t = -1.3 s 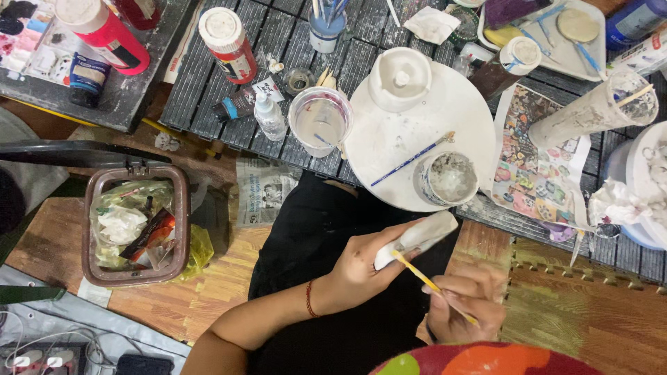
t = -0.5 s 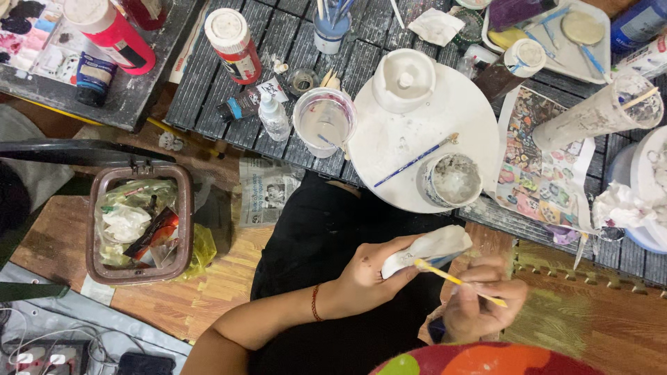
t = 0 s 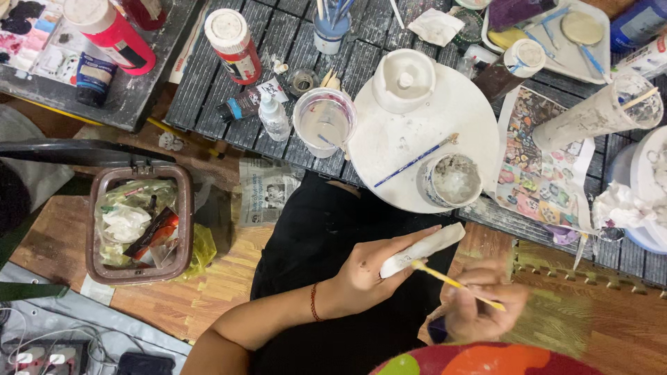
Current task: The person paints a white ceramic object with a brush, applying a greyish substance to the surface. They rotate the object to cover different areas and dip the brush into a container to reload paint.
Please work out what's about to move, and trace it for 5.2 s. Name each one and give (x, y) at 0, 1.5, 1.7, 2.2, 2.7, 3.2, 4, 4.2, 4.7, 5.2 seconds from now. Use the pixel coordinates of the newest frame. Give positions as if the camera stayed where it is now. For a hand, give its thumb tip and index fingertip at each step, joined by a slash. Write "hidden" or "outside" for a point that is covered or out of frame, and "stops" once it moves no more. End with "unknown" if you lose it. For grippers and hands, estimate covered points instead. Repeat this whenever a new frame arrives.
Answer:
white ceramic dish with blue interior: (424, 249) (418, 244) (421, 244) (423, 248) (429, 257) (431, 259) (418, 232) (422, 231) (426, 231) (418, 233)
yellow-handled brush tool: (459, 285) (503, 280) (461, 282) (498, 265) (499, 262) (483, 258) (437, 278) (445, 273) stops
left hand: (417, 268)/(431, 231) (410, 260)/(425, 218) (415, 261)/(428, 221) (421, 267)/(426, 235) (424, 271)/(426, 243) (423, 271)/(430, 247) (416, 250)/(424, 209) stops
right hand: (463, 284)/(485, 288) (500, 281)/(502, 284) (469, 286)/(475, 284) (503, 271)/(500, 267) (500, 263)/(505, 257) (487, 258)/(491, 253) (444, 287)/(456, 291) (450, 285)/(460, 285) (458, 281)/(462, 288) (454, 279)/(457, 283)

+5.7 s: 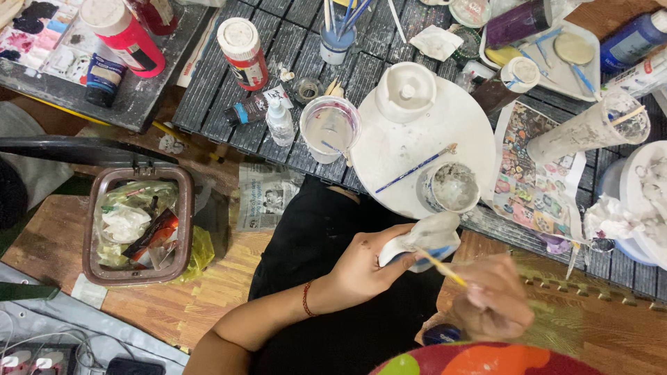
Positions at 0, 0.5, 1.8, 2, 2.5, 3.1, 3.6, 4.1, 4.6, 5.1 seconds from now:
white ceramic dish with blue interior: (423, 242) (424, 247) (420, 243) (425, 248) (429, 263) (432, 267) (431, 266) (430, 267) (428, 263) (424, 256)
yellow-handled brush tool: (456, 278) (483, 266) (464, 266) (459, 279) (487, 270) (453, 278) (445, 276) (488, 304) (485, 292) (497, 288)
left hand: (419, 258)/(421, 230) (421, 263)/(420, 235) (417, 259)/(416, 233) (418, 259)/(420, 232) (424, 269)/(431, 250) (423, 278)/(432, 259) (420, 286)/(432, 255) (403, 243)/(418, 246) (405, 245)/(417, 244) (406, 241)/(417, 241)
right hand: (462, 279)/(470, 285) (478, 278)/(492, 274) (467, 274)/(477, 275) (462, 282)/(464, 279) (489, 273)/(503, 268) (452, 281)/(472, 285) (448, 282)/(462, 287) (487, 304)/(501, 315) (490, 305)/(506, 299) (508, 302)/(514, 301)

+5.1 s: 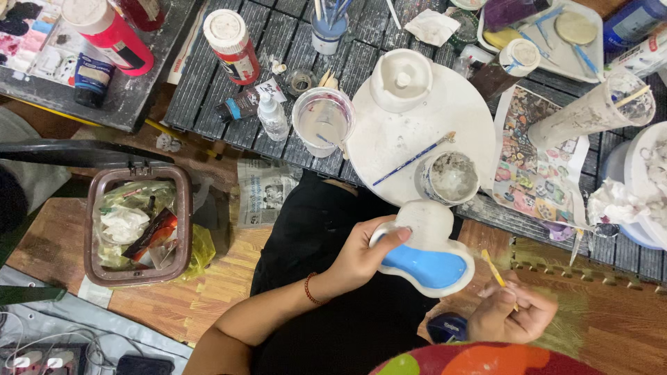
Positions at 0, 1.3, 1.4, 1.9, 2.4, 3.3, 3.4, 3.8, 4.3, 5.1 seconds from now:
white ceramic dish with blue interior: (424, 250) (409, 230) (409, 230) (402, 226) (401, 227) (411, 239) stops
yellow-handled brush tool: (499, 279) (504, 269) (505, 266) (502, 217) (474, 191) (467, 256) (448, 263) (430, 264) (422, 254) (418, 254)
left hand: (405, 235)/(417, 234) (397, 229)/(407, 213) (399, 230)/(407, 214) (398, 226)/(400, 209) (396, 222)/(401, 210) (376, 216)/(400, 220) (378, 219)/(399, 223) (378, 224)/(398, 228) stops
right hand: (511, 293)/(517, 292) (511, 276)/(514, 279) (513, 273)/(515, 276) (504, 220)/(507, 223) (468, 186)/(476, 186) (471, 254)/(485, 258) (452, 264)/(469, 269) (430, 269)/(445, 271) (427, 273)/(433, 265) (425, 267)/(431, 261)

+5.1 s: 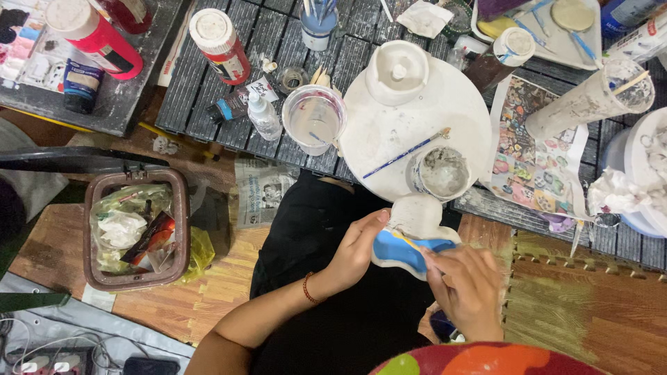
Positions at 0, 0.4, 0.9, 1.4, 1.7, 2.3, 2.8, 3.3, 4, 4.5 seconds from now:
yellow-handled brush tool: (418, 248) (451, 252) (430, 248) (425, 243) (456, 258) (438, 251) (486, 190) (472, 184) (465, 242) (459, 249)
left hand: (381, 221)/(398, 220) (381, 216)/(401, 222) (384, 219)/(405, 227) (390, 222)/(410, 231) (388, 220)/(408, 226) (387, 216)/(410, 223) (392, 211)/(407, 221) (386, 207)/(404, 212) (380, 206)/(401, 212) (384, 215)/(405, 225)
right hand: (425, 261)/(431, 254) (461, 267)/(468, 266) (438, 258)/(444, 251) (438, 259)/(446, 255) (460, 263)/(465, 266) (450, 261)/(455, 261) (488, 195)/(495, 191) (460, 181)/(470, 177) (471, 249)/(474, 241) (464, 268)/(476, 265)

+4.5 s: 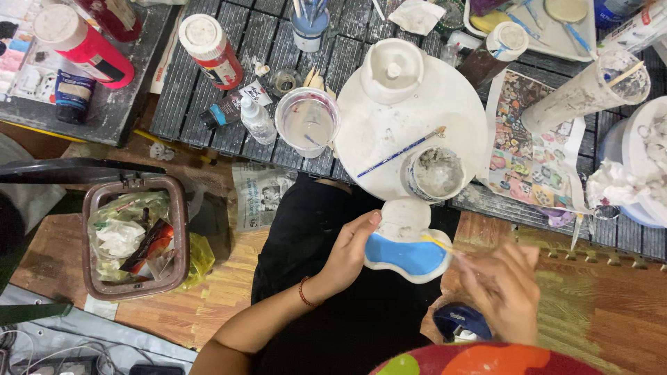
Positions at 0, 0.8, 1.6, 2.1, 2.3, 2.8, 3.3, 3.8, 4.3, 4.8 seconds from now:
yellow-handled brush tool: (450, 249) (437, 251) (440, 260) (430, 259) (452, 254) (463, 251) (465, 250) (475, 248) (468, 252) (478, 254)
left hand: (375, 218)/(397, 227) (382, 220)/(397, 232) (386, 223)/(401, 232) stops
right hand: (457, 268)/(467, 265) (444, 264)/(452, 258) (443, 270)/(451, 266) (437, 271)/(446, 266) (459, 272)/(466, 265) (467, 266)/(474, 258) (468, 262)/(476, 257) (478, 260)/(484, 254) (469, 260)/(475, 254) (477, 262)/(485, 261)

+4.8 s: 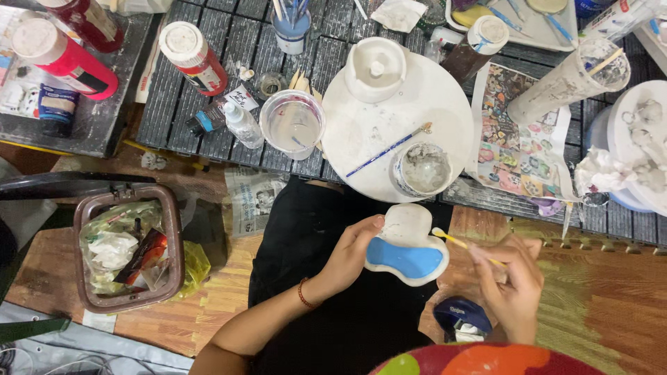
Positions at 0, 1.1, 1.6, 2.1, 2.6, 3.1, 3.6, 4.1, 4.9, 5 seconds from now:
white ceramic dish with blue interior: (406, 245) (404, 243) (403, 240) (399, 236) (400, 237) (391, 232) (389, 231) (388, 230) (385, 229) (386, 224)
yellow-handled brush tool: (468, 247) (427, 232) (442, 226) (454, 231) (447, 181) (417, 183) (405, 176) (412, 174) (425, 177) (444, 171)
left hand: (378, 223)/(395, 227) (377, 222)/(397, 231) (372, 218)/(393, 225) (377, 219)/(388, 214) (364, 210)/(387, 223) (361, 201)/(385, 205) (359, 201)/(383, 205) (358, 196)/(381, 203) (353, 197)/(379, 201) (355, 200)/(378, 199)
right hand: (468, 255)/(475, 253) (439, 243)/(444, 237) (449, 236)/(453, 230) (458, 235)/(465, 228) (448, 213)/(436, 191) (422, 209)/(405, 195) (414, 208)/(398, 186) (417, 206)/(399, 187) (429, 207)/(416, 200) (446, 200)/(439, 193)

